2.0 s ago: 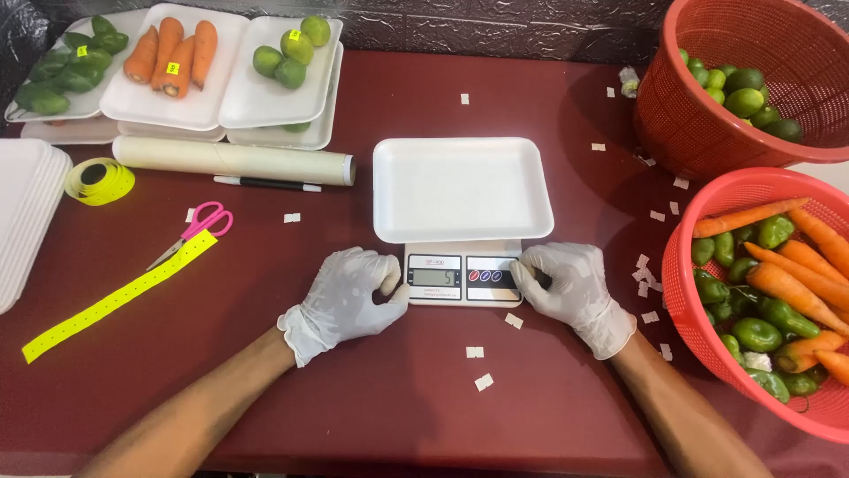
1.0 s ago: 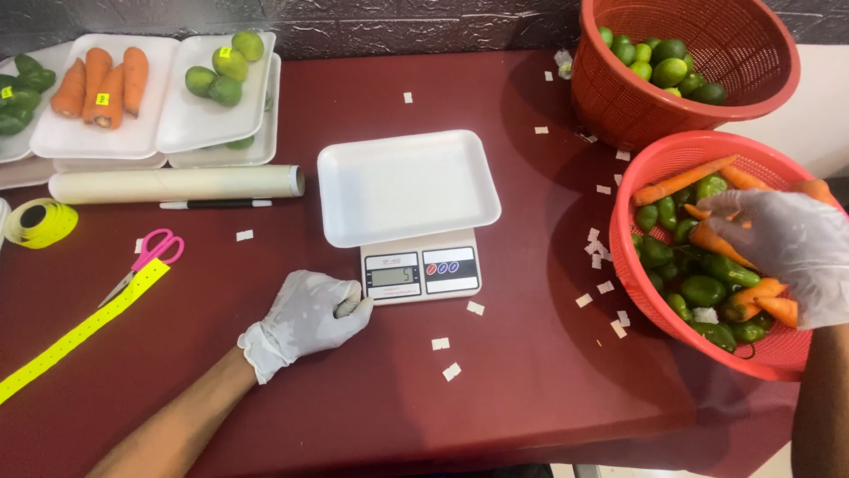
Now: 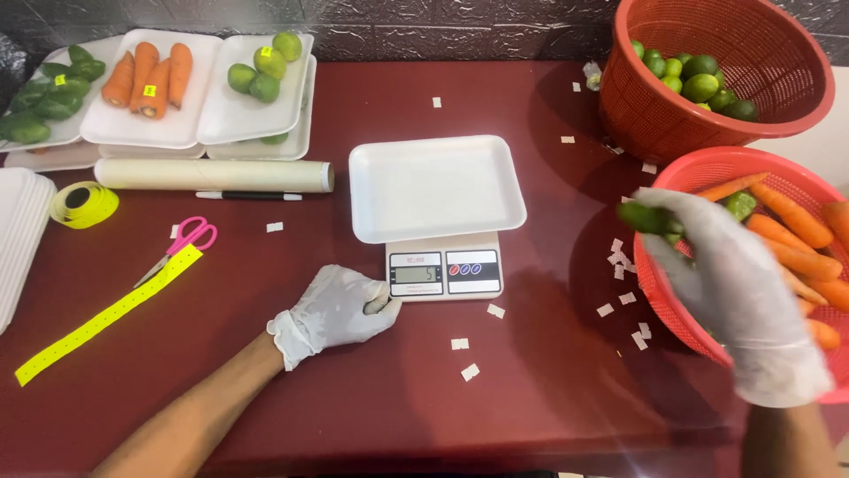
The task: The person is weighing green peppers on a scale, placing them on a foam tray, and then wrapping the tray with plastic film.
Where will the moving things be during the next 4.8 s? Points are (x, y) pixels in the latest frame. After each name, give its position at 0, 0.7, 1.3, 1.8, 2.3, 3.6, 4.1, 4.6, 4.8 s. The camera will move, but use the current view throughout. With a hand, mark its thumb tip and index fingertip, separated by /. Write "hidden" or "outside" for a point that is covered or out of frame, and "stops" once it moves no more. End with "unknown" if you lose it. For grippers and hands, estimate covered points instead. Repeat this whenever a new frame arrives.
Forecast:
small green pepper with hooked stem: (645, 216) (406, 183) stops
large green pepper with long stem: (752, 287) (752, 287) (752, 287) (752, 287) (752, 287) (690, 225) (509, 178) (431, 167) (432, 170)
right hand: (651, 246)/(645, 195) (414, 179)/(400, 185) (423, 177)/(395, 182) (451, 202)/(432, 186) (752, 240)/(766, 228) (716, 228)/(701, 189) (488, 201)/(506, 151) (422, 187)/(419, 144) (425, 191)/(419, 146)

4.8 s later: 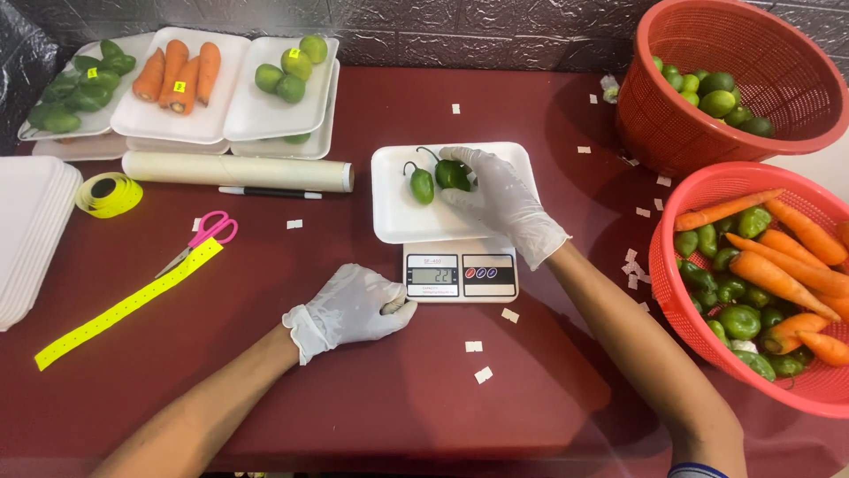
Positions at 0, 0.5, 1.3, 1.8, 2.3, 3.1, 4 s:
round green pepper: (740, 321) (740, 321) (739, 325) (661, 227) (506, 177) (485, 176) (485, 176)
right hand: (445, 195)/(441, 152) (537, 198)/(527, 156) (735, 343)/(718, 312) (663, 258)/(653, 220) (509, 209)/(502, 169) (539, 230)/(534, 181) (740, 341)/(732, 318)

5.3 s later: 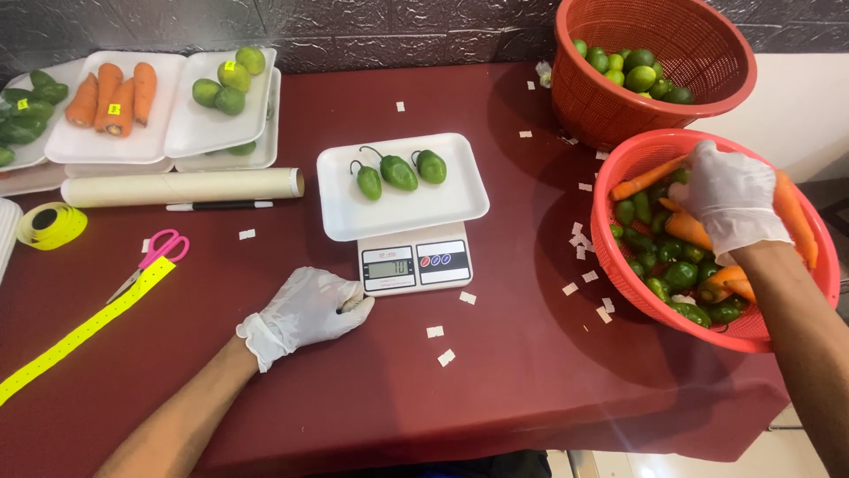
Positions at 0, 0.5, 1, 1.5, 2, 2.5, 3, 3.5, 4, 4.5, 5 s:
light green wrinkled pepper: (679, 177) (682, 154) (480, 180) (436, 191) (440, 196) stops
dark green pepper: hidden hidden hidden hidden hidden hidden hidden (633, 233) (647, 176) (430, 189) (405, 196)
right hand: (678, 191)/(711, 168) (694, 158)/(670, 146) (474, 191)/(476, 158) (431, 201)/(431, 168) (595, 146)/(593, 140) (650, 252)/(646, 234) (624, 243)/(614, 223) (612, 257)/(604, 242) (649, 192)/(638, 164) (429, 208)/(432, 177) (409, 209)/(407, 179)

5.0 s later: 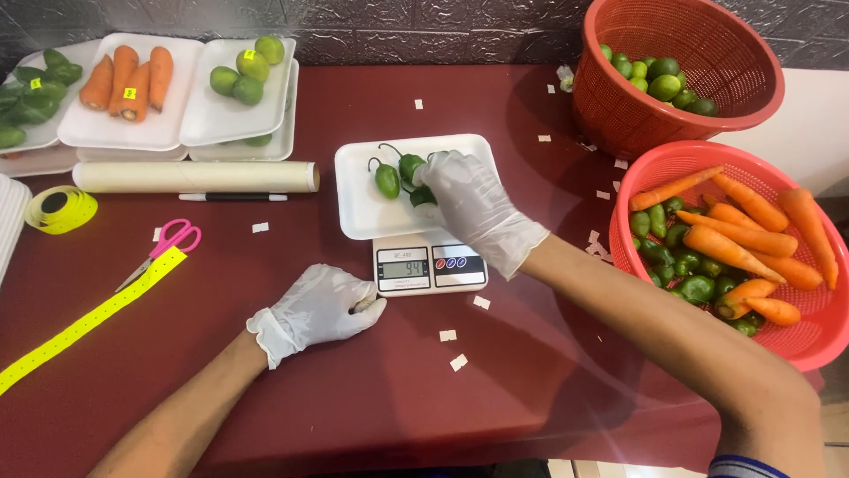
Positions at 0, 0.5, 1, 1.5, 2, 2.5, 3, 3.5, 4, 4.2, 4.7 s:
slender green pepper: hidden (707, 333) (707, 333) (707, 333) (707, 333) (720, 338) (717, 274) (604, 212) (407, 204) (395, 211) (397, 209)
right hand: (425, 210)/(426, 180) (632, 177)/(633, 165) (676, 231)/(679, 218) (685, 216)/(693, 219) (706, 314)/(694, 294) (728, 324)/(694, 299) (737, 287)/(704, 270) (616, 220)/(597, 198) (415, 212)/(402, 198) (406, 214)/(392, 206) (409, 201)/(395, 199)

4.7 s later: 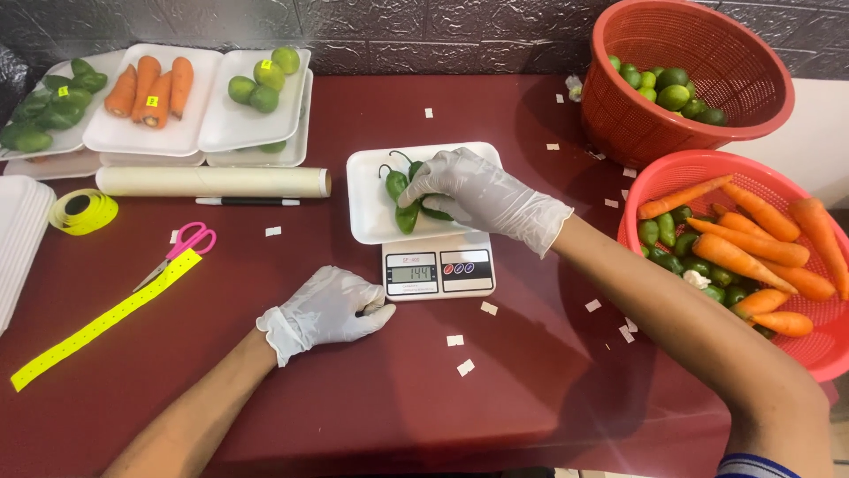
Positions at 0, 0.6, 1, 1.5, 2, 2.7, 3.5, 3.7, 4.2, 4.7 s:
tapered green pepper: hidden hidden hidden hidden hidden (685, 311) (692, 309) (702, 281) (701, 234) (483, 181)
right hand: (420, 207)/(406, 205) (412, 214)/(416, 207) (398, 229)/(389, 205) (399, 235)/(399, 217) (440, 191)/(428, 179) (722, 274)/(711, 263) (702, 310)/(683, 299) (704, 314)/(699, 278) (684, 261)/(679, 224) (463, 208)/(481, 179)

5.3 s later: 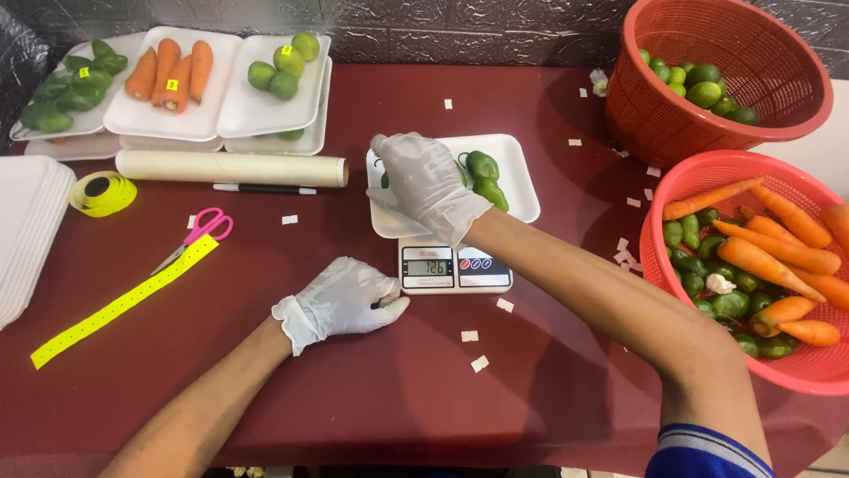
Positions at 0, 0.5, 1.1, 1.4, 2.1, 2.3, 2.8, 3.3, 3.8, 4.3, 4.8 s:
white foam tray: (452, 185) (452, 185) (452, 185) (452, 185) (438, 193) (428, 211) stops
tapered green pepper: (386, 179) (390, 190) (377, 216) stops
left hand: (402, 307)/(371, 305) (401, 307)/(369, 306) (399, 305)/(369, 306) (371, 258)/(358, 273) (352, 214)/(351, 186) (355, 208)/(360, 186) (349, 211)/(369, 201) (350, 213)/(368, 199) (352, 214)/(372, 204) stops
right hand: (384, 200)/(386, 165) (374, 164)/(389, 143) (463, 126)/(472, 131) (484, 141)/(486, 137) (525, 215)/(520, 174) (503, 207)/(507, 169) (377, 253)/(358, 212) (395, 243)/(373, 204) (402, 237)/(376, 201) (394, 239)/(369, 199) (482, 166)/(465, 138)

